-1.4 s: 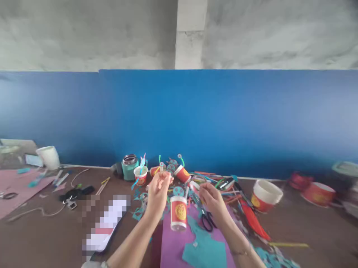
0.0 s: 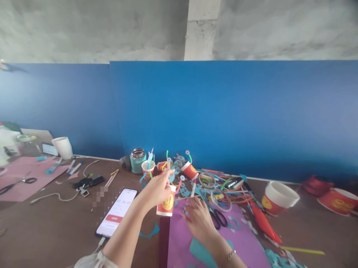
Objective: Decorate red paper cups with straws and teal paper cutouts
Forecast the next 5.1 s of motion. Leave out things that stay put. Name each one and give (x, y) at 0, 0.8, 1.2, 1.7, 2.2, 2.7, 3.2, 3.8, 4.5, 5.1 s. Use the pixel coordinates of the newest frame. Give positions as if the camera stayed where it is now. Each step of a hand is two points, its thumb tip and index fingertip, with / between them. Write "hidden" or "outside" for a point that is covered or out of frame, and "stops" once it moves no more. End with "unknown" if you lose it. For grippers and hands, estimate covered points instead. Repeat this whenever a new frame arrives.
red paper cup with straws and a teal paper face: (166, 203) (183, 223) stops
left hand: (164, 186)/(175, 172) (187, 189)/(187, 193) (191, 190)/(191, 194) (191, 189)/(191, 193) (195, 189)/(194, 193) (193, 190)/(192, 193) (193, 190)/(193, 193) (196, 188)/(192, 197) (193, 189)/(194, 198) (194, 190)/(197, 197)
right hand: (184, 211)/(183, 213) (195, 190)/(192, 196) (195, 190)/(192, 197) (196, 189)/(192, 197) (198, 189)/(196, 198) (196, 189)/(194, 197) (195, 191)/(193, 195) (197, 191)/(191, 188) (199, 190)/(196, 191) (199, 190)/(195, 195)

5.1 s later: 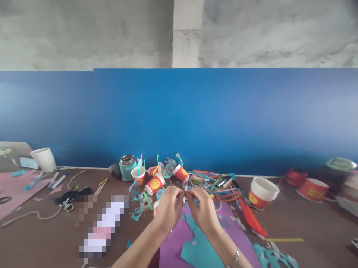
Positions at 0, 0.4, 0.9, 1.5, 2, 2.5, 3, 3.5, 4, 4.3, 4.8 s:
red paper cup with straws and a teal paper face: (157, 206) (157, 206) (157, 206) (157, 206) (166, 213) (175, 219) (181, 227) (183, 231) stops
small teal paper cutout: (185, 191) (184, 190) (185, 191) (187, 191) (192, 189) (185, 191) (182, 193) (182, 195) (183, 195) (180, 196) (180, 198)
right hand: (188, 192)/(184, 197) (195, 190)/(193, 196) (189, 192)/(187, 193) (188, 190)/(189, 196) (192, 188)/(193, 192) (186, 194)/(184, 191) (184, 196)/(182, 193) (184, 196)/(182, 195) (184, 197)/(185, 187) (182, 196)/(182, 186) (181, 195)/(181, 202)

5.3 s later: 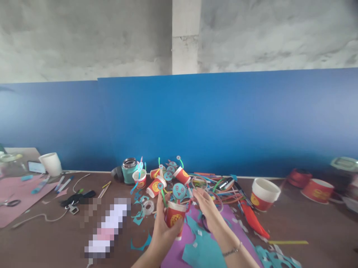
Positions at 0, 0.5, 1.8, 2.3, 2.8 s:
red paper cup with straws and a teal paper face: (176, 217) (182, 216) (185, 231) (192, 234) (191, 228)
left hand: (178, 214)/(160, 192) (175, 198)/(169, 184) (183, 190)/(182, 186) (184, 197)/(184, 205) (185, 195)/(183, 192)
right hand: (195, 188)/(196, 187) (196, 185)/(197, 189) (192, 192)/(189, 198) (193, 194)/(189, 197) (191, 189)/(188, 189)

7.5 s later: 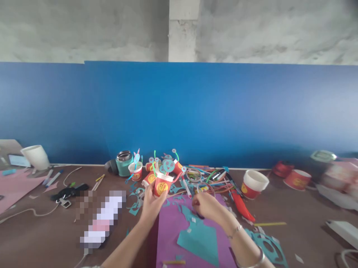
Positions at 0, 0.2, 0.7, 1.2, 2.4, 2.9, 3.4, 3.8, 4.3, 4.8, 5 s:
red paper cup with straws and a teal paper face: hidden (164, 193) (171, 202) (175, 204) (178, 203) stops
small teal paper cutout: hidden (153, 167) (164, 169) (167, 175) stops
small teal paper cutout: hidden hidden (198, 189) (179, 191) (189, 178) (187, 182) (187, 186) (179, 174) (190, 182) (186, 184) (188, 184)
right hand: (199, 209)/(196, 214) (199, 214)/(194, 212) (200, 193)/(199, 195) (183, 194)/(180, 199) (193, 187)/(192, 193) (192, 189)/(188, 194) (190, 188)/(195, 199) (204, 190)/(201, 196) (194, 182)/(193, 186) (188, 189)/(190, 179) (191, 187)/(191, 177)

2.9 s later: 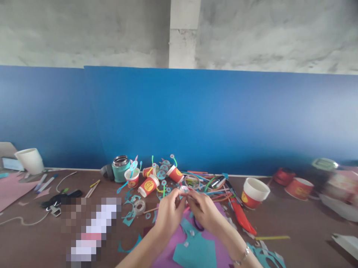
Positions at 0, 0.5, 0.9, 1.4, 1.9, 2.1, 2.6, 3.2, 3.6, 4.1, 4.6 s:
small teal paper cutout: (184, 191) (184, 195) (176, 182) (187, 190) (183, 192) (186, 193) (182, 192) (184, 193) stops
left hand: (185, 199)/(188, 198) (187, 198)/(188, 201) (173, 180)/(178, 183) (180, 185)/(190, 192) (182, 190)/(181, 183) (185, 193)/(186, 189) (180, 189)/(180, 193) (183, 192)/(183, 195) stops
right hand: (190, 198)/(185, 203) (188, 197)/(192, 210) (203, 199)/(200, 205) (191, 190)/(191, 195) (185, 198)/(187, 187) (188, 196)/(189, 185) (185, 194)/(185, 198) (184, 194)/(185, 201) stops

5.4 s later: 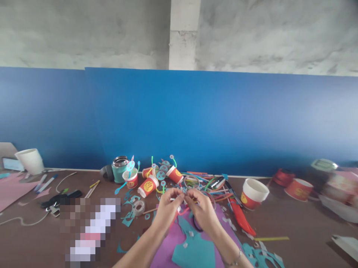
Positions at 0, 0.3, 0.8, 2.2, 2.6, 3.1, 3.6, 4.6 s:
red paper cup with straws and a teal paper face: (173, 216) (173, 216) (173, 216) (173, 216) (171, 219) (179, 206) (185, 207) (189, 213)
small teal paper cutout: (163, 183) (163, 183) (163, 183) (163, 183) (163, 184) (180, 179) (185, 176) (186, 177)
small teal paper cutout: (185, 194) (183, 189) (183, 194) (185, 194) (191, 193) (201, 188) stops
left hand: (184, 193)/(184, 196) (180, 190)/(180, 195) (181, 192)/(182, 198) (181, 193)/(181, 196) (177, 203)/(172, 187) (171, 213)/(179, 185) (177, 215)/(185, 184) (184, 219)/(187, 185)
right hand: (186, 195)/(187, 204) (187, 192)/(185, 193) (184, 195)/(184, 205) (191, 200)/(183, 200) (191, 193)/(192, 200) (201, 187)/(200, 191) (201, 187)/(201, 192) (200, 188)/(205, 181)

